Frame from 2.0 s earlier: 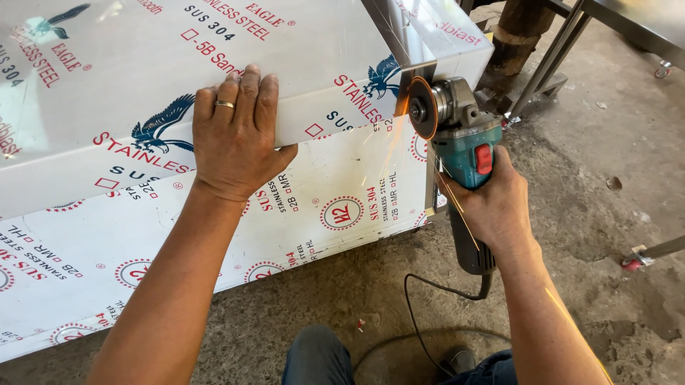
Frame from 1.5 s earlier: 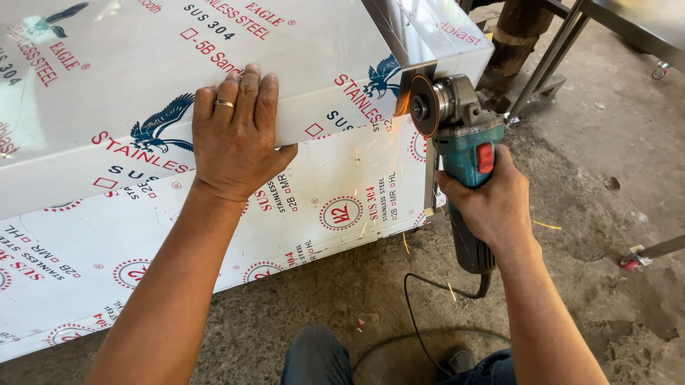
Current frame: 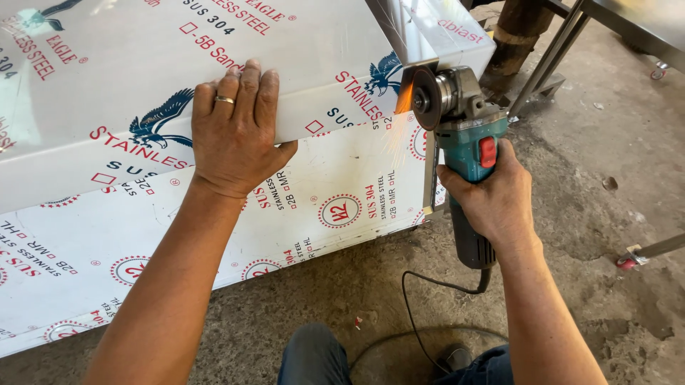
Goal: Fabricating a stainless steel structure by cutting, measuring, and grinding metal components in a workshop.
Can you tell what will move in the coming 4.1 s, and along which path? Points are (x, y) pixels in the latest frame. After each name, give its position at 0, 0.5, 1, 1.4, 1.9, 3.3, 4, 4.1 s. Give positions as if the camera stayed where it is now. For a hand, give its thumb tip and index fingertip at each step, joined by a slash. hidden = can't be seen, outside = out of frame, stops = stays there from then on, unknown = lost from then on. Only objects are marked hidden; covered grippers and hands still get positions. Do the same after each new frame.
teal angle grinder: (468, 153) (473, 170) (469, 185) (470, 181) (462, 175) (466, 163) stops
left hand: (284, 123)/(265, 76) (290, 123)/(265, 76) (303, 130)/(272, 79) (291, 132)/(262, 81) (287, 130)/(260, 80) (286, 124)/(263, 77) stops
right hand: (445, 170)/(475, 156) (450, 187)/(479, 172) (454, 204)/(483, 186) (452, 200)/(478, 183) (441, 195)/(469, 180) (442, 181)/(470, 163) (444, 177)/(473, 156) (444, 178)/(473, 158)

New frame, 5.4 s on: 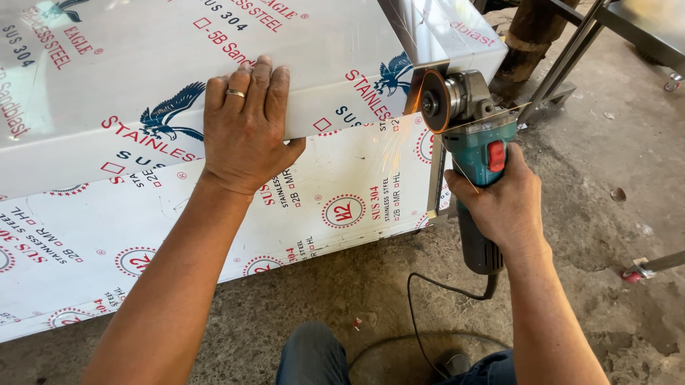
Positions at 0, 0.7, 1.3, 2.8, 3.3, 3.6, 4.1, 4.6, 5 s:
teal angle grinder: (478, 158) (478, 156) (496, 172) (532, 166) (543, 241) (538, 211) (516, 182) (507, 162) (502, 159)
left hand: (293, 121)/(279, 70) (294, 121)/(279, 70) (300, 121)/(277, 73) (303, 123)/(270, 69) (327, 104)/(282, 48) (520, 219)/(476, 232) (515, 184)/(497, 216) (504, 165)/(488, 195) (502, 161)/(488, 192)
right hand: (452, 175)/(486, 161) (452, 172)/(485, 159) (474, 186)/(491, 168) (518, 168)/(524, 162) (526, 235)/(538, 236) (514, 221)/(541, 217) (488, 191)/(521, 181) (480, 175)/(516, 160) (479, 172)/(515, 159)

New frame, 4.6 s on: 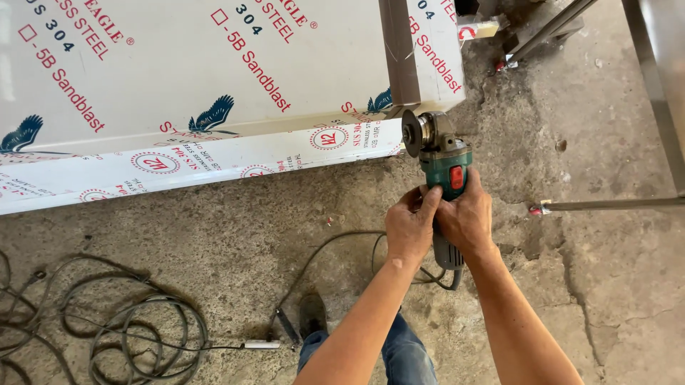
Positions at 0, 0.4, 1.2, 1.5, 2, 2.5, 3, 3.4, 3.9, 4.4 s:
teal angle grinder: (445, 180) (443, 177) (445, 179) (451, 203) (564, 263) (668, 128) (603, 56) (590, 59) (580, 98) (504, 112)
left hand: (438, 191)/(430, 193) (438, 188)/(430, 191) (438, 189)/(430, 190) (442, 219)/(437, 228) (308, 337)/(299, 343) (389, 270)/(382, 278) (561, 140)/(537, 146) (597, 152)/(566, 153) (653, 192)/(596, 180) (677, 132)/(596, 154)
right hand: (425, 187)/(453, 177) (425, 185)/(453, 177) (425, 185)/(450, 174) (432, 209)/(454, 201) (551, 270)/(560, 263) (650, 139)/(653, 125) (609, 66)/(594, 57) (599, 86)/(580, 69) (598, 88)/(574, 97) (557, 84)/(519, 108)

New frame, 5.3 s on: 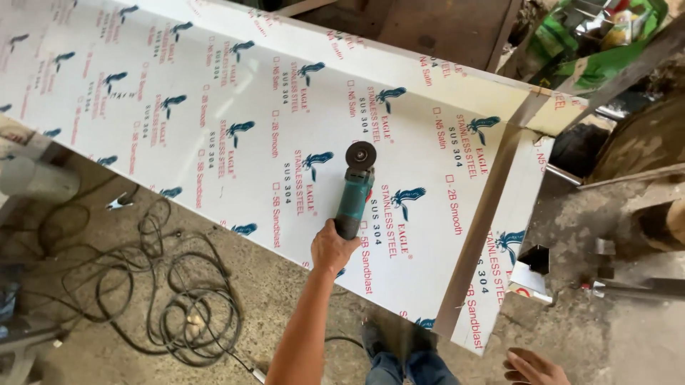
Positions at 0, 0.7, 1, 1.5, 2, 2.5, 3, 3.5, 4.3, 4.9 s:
teal angle grinder: (355, 192) (366, 200) (362, 206) stops
steel try square: hidden (278, 9) (278, 9) (278, 9) (278, 9) (278, 9) (284, 8) (291, 3) (268, 180) (452, 326)
small notched metal plate: hidden hidden outside outside outside outside (266, 11) (271, 13) (276, 248) outside
left hand: (358, 240)/(338, 228) (362, 239)/(333, 211) (296, 206)/(290, 196) (184, 68)/(177, 72) outside outside (262, 10)/(262, 10) (265, 6)/(265, 7) (254, 236)/(259, 233) (421, 343)/(423, 323)
right hand: (516, 348)/(511, 348) (485, 226)/(489, 227) (367, 213)/(377, 208) (268, 130)/(290, 114) (278, 109)/(309, 98) (277, 113)/(308, 105) (265, 92)/(297, 83) (265, 89)/(298, 81) (258, 254)/(278, 233) (407, 381)/(400, 366)

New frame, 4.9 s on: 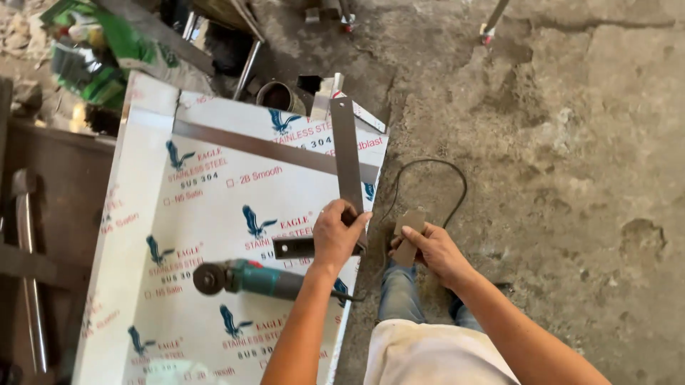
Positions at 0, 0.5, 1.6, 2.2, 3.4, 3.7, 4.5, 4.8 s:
steel try square: (349, 187) (366, 165) (368, 165) (365, 166) stops
small notched metal plate: (408, 235) (409, 162) (409, 149) (395, 138) (390, 139) (386, 131) (382, 141) (386, 132)
left hand: (368, 218)/(350, 217) (373, 197)/(365, 165) (372, 201)/(367, 172) (367, 202)/(364, 173) stops
right hand: (407, 227)/(397, 232) (408, 170)/(408, 182) (400, 156)/(406, 155) (392, 143)/(393, 149) (389, 148)/(397, 152) (386, 142)/(394, 147) (383, 153)/(391, 156) (387, 144)/(394, 147)

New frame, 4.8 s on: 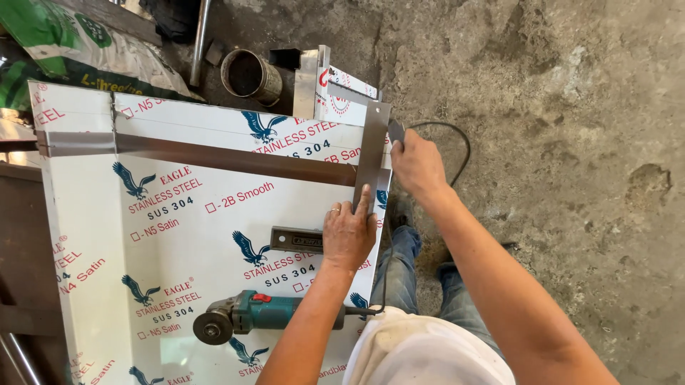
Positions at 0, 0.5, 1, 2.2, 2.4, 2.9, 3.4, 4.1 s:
steel try square: (369, 176) (265, 189) (275, 204) stops
small notched metal plate: (396, 133) (397, 199) (386, 198) (385, 196) (384, 199) (374, 217) (358, 221) (358, 221)
left hand: (374, 217)/(365, 185) (296, 214)/(269, 192) (345, 188)/(326, 167) (363, 215)/(350, 198) (366, 215)/(354, 200) (361, 206)/(362, 204) (346, 211)/(348, 212) (347, 212)/(348, 212)
right hand: (397, 145)/(405, 146) (397, 191)/(395, 189) (388, 188)/(384, 188) (388, 186)/(386, 188) (387, 187)/(385, 187) (379, 203)/(376, 201) (384, 172)/(389, 167) (389, 160)/(403, 158)

